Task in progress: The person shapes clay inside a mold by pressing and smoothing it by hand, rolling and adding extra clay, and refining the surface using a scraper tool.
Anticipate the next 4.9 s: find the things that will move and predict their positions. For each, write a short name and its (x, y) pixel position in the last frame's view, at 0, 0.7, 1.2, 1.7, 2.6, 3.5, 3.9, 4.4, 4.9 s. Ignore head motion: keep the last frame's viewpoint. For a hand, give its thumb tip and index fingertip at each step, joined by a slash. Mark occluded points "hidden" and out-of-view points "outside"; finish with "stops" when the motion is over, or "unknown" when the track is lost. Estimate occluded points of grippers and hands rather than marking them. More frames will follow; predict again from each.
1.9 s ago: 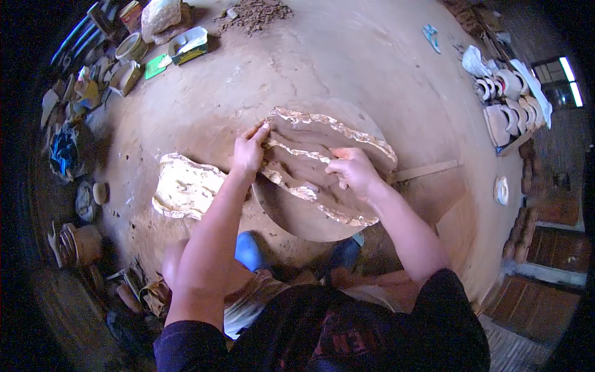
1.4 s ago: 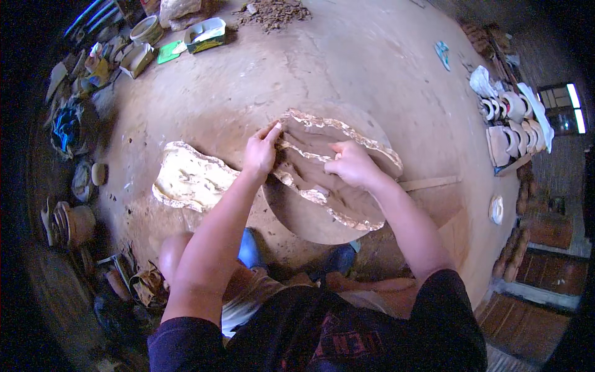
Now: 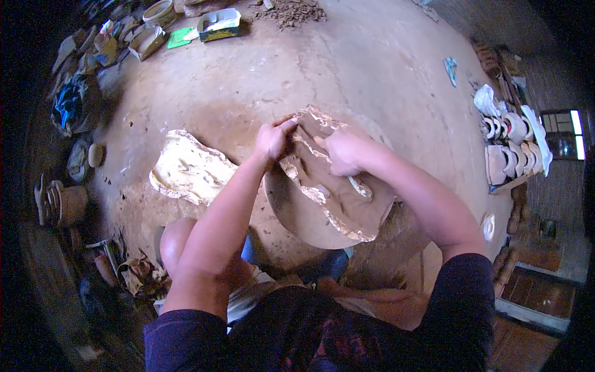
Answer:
clay-lined plaster mold: (337, 177) (347, 179) (319, 165) (309, 164) (328, 175) (358, 186) (381, 211) stops
round turntable: (330, 182) (336, 184) (327, 171) (323, 171) (326, 181) (337, 186) stops
roll of brown clay: hidden hidden hidden (397, 276) hidden hidden (385, 242) (372, 259) (377, 259)
left hand: (295, 119)/(297, 119) (291, 105)/(292, 112) (279, 125)/(261, 117) (295, 149)/(290, 126) (296, 155)/(285, 135) (329, 161)/(312, 137) (404, 210)/(411, 205) (373, 238)/(397, 195) (355, 256)/(385, 188)
right hand: (338, 162)/(325, 144) (367, 198)/(359, 178) (435, 225)/(440, 223) (394, 278)/(395, 279) (399, 271)/(402, 276) (441, 280)/(441, 279) (405, 280)/(410, 240) (386, 299)/(420, 217) (376, 302)/(407, 229)

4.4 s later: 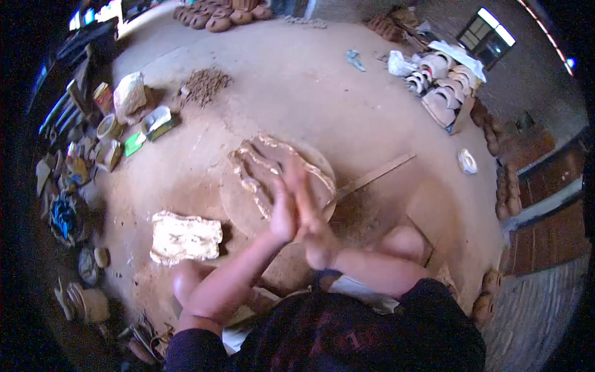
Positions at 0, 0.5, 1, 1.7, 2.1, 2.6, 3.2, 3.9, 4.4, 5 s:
round turntable: (277, 190) (277, 190) (277, 190) (277, 190) (277, 190) (277, 190) (277, 190) (282, 185) (283, 178) (280, 183)
roll of brown clay: (291, 200) (286, 193) (273, 191) (295, 214) (252, 192) (248, 189) (246, 187) (258, 202) (279, 209) (228, 191)
left hand: (274, 181)/(297, 159) (256, 188)/(277, 156) (248, 185)/(269, 160) (293, 192)/(298, 208) (257, 188)/(252, 184) (255, 186)/(246, 178) (253, 184)/(244, 178) (265, 200)/(254, 193) (285, 207)/(278, 201) (231, 187)/(230, 184)
right hand: (298, 209)/(309, 157) (292, 214)/(298, 166) (281, 201)/(286, 160) (304, 211)/(305, 203) (299, 175)/(299, 172) (292, 181)/(289, 179) (301, 196)/(300, 195) (313, 198)/(315, 196) (315, 182)/(317, 173) (307, 173)/(303, 158)

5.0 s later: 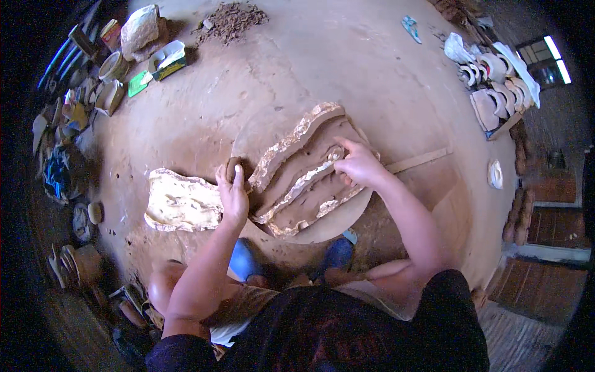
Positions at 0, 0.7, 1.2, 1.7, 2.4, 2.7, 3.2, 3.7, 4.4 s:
round turntable: (303, 174) (300, 177) (299, 178) (295, 179) (293, 181) (297, 184) (297, 182) (297, 182) (302, 178)
roll of brown clay: (233, 169) (235, 174) (236, 174) (245, 189) (263, 189) (268, 192) (266, 194) (300, 245) (261, 201)
left hand: (238, 166)/(238, 160) (243, 173)/(239, 163) (244, 173)/(237, 163) (255, 188)/(248, 176) (274, 194)/(265, 178) (278, 196)/(268, 181) (274, 196)/(266, 183) (308, 224)/(314, 239) (267, 194)/(262, 190)
right hand: (339, 167)/(338, 142) (330, 165)/(330, 141) (330, 176)/(318, 151) (304, 160)/(302, 159) (296, 222)/(299, 197) (297, 190)/(298, 173) (306, 259)/(309, 234) (311, 243)/(315, 233) (310, 231)/(311, 217)

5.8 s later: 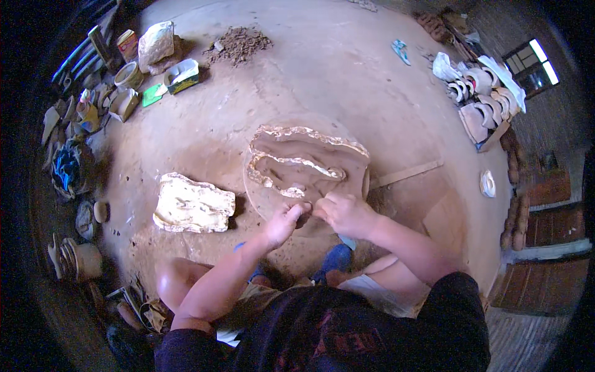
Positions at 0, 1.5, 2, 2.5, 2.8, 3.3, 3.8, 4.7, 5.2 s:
roll of brown clay: (304, 214) (266, 182) (272, 189) (238, 158) (241, 165) (241, 168) (242, 170) (242, 175) (246, 169)
left hand: (307, 206)/(308, 218) (278, 178)/(270, 184) (287, 184)/(278, 190) (247, 154)/(241, 157) (249, 159)/(243, 161) (247, 163)/(242, 163) (245, 164)/(243, 164) (245, 169)/(244, 169) (250, 159)/(249, 168)
right hand: (320, 215)/(321, 206) (337, 203)/(335, 173) (337, 208)/(344, 181) (340, 195)/(346, 182) (341, 184)/(347, 166) (332, 186)/(328, 162) (309, 174)/(310, 156) (281, 180)/(280, 160) (270, 135)/(264, 121)

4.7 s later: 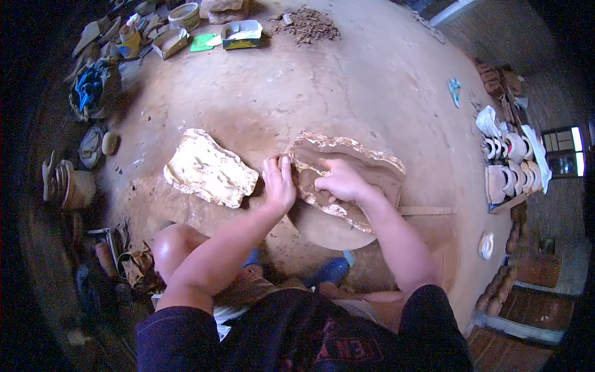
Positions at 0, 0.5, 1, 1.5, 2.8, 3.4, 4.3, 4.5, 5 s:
clay-lined plaster mold: (344, 179) (349, 184) (331, 179) (350, 185) (364, 184) stops
roll of brown clay: (279, 163) (283, 158) (261, 161) (277, 164) (316, 187) (312, 186) stops
light blue scraper: (350, 258) (350, 258) (350, 258) hidden (397, 233) (389, 158) (371, 183) (363, 192) (355, 215)
left hand: (286, 158)/(282, 157) (293, 150)/(287, 157) (293, 156)/(282, 157) (295, 164)/(287, 163) (327, 194)/(320, 191) (328, 193)/(320, 189) (328, 192)/(318, 189) stops
right hand: (321, 186)/(323, 162) (333, 140)/(329, 121) (364, 241)/(368, 239) (339, 250)/(347, 243) (392, 221)/(389, 222) (380, 155)/(380, 148) (370, 181)/(364, 174) (364, 191)/(357, 180) (359, 211)/(348, 204)

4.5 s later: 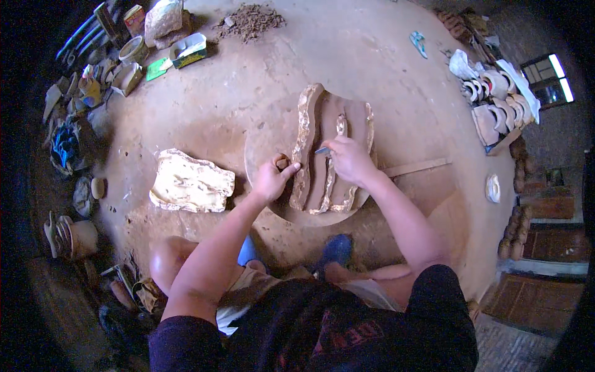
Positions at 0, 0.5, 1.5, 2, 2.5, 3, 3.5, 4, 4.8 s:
roll of brown clay: (282, 163) (281, 164) (297, 209) (278, 181) (287, 187) (302, 219) (289, 183) (296, 185) (285, 168)
light blue scraper: (323, 151) (322, 178) (316, 210) (318, 127) (310, 168) (321, 231) (379, 217) (365, 211) (365, 211)
left hand: (299, 165)/(291, 166) (297, 168)/(288, 169) (311, 205)/(312, 205) (295, 185)/(288, 184) (305, 199)/(295, 187) (322, 233)/(310, 226) (307, 191)/(301, 186) (316, 192)/(302, 188) (302, 183)/(294, 175)
right hand: (336, 155)/(326, 147) (338, 177)/(324, 173) (325, 217)/(322, 196) (326, 128)/(321, 119) (321, 165)/(313, 161) (322, 231)/(315, 225) (370, 204)/(374, 197) (316, 124)/(315, 123) (334, 191)/(336, 192)

